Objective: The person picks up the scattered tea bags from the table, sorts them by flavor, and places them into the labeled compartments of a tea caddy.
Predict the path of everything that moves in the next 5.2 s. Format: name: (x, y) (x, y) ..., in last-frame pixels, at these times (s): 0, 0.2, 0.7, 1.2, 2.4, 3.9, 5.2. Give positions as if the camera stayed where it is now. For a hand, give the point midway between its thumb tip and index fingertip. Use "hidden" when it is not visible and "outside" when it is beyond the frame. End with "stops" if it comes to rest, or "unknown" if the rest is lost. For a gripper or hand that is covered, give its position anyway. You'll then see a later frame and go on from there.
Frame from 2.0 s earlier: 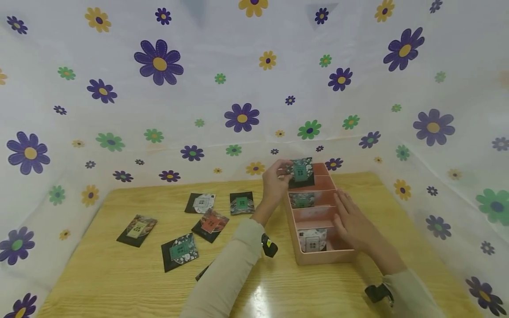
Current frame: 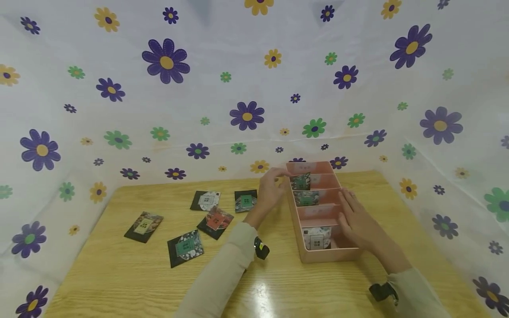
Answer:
green and black tea bag: (246, 201) (246, 201) (246, 201) (246, 201) (250, 201) (244, 194) (248, 190)
left hand: (288, 178) (287, 178) (276, 180) (264, 184) (254, 199) (242, 187) (245, 186)

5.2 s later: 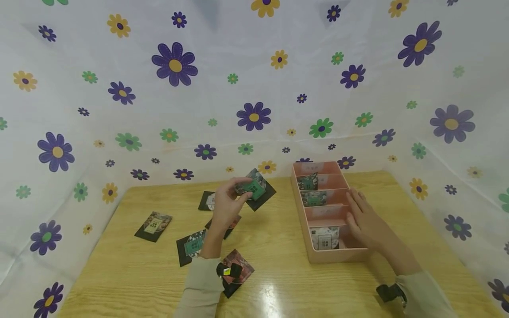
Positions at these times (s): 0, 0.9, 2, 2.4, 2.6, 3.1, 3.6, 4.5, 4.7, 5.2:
green and black tea bag: (255, 189) (271, 191) (292, 186) (298, 184) (302, 184) (310, 182) (315, 187) (315, 198) stops
left hand: (252, 186) (270, 187) (290, 182) (294, 180) (298, 180) (305, 178) (310, 184) (310, 192) (309, 194) (301, 199)

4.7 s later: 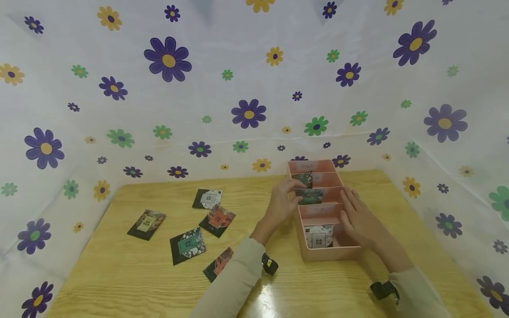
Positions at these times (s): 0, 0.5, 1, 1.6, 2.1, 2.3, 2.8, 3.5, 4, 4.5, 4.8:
red and black tea bag: (220, 264) (220, 264) (220, 264) (220, 264) (220, 264) (220, 264) (226, 283) (230, 279) (230, 265) (239, 246) (241, 239)
left hand: (304, 192) (296, 198) (288, 211) (264, 226) (246, 243) (239, 249) (235, 265) (233, 260) (230, 245) (234, 231) (236, 225)

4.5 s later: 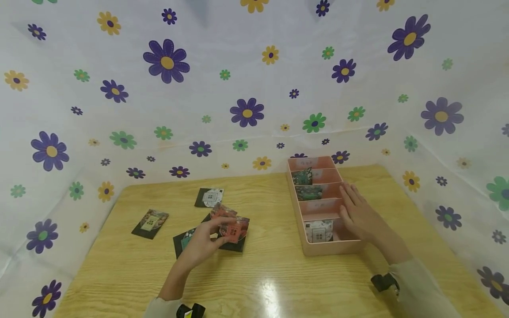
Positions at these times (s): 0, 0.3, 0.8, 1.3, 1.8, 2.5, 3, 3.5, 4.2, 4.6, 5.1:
red and black tea bag: (233, 233) (235, 227) (240, 220) (245, 217) (250, 214) (262, 206) (273, 201) (283, 195) (299, 192) (306, 191) (314, 194)
left hand: (235, 228) (237, 222) (241, 217) (246, 212) (252, 208) (262, 200) (272, 196) (281, 190) (296, 187) (303, 187) (310, 190)

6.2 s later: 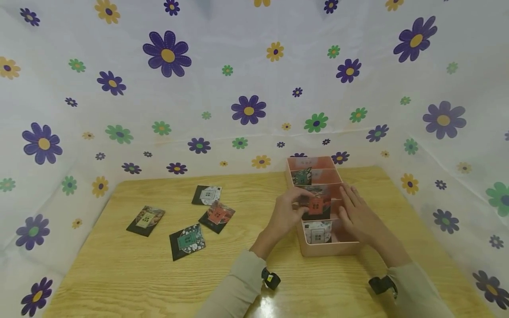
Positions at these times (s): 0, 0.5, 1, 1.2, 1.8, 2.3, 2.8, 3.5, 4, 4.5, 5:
left hand: (311, 202) (308, 201) (303, 201) (297, 197) (279, 189) (267, 184) (248, 181) (223, 178) (218, 185) (214, 192) (211, 195)

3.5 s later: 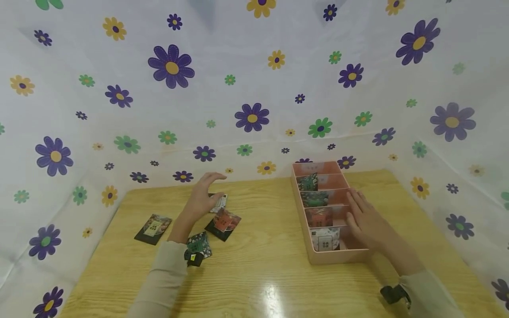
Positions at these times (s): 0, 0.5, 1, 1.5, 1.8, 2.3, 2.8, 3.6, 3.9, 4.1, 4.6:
white and black tea bag: (215, 202) (215, 202) (214, 203) (212, 205) (210, 207) (205, 205) (205, 201) (206, 196) (210, 195) (214, 196) (220, 197)
left hand: (228, 185) (224, 192) (220, 198) (217, 201) (214, 202) (206, 201) (207, 194) (209, 192) (212, 191) (216, 193) (221, 192)

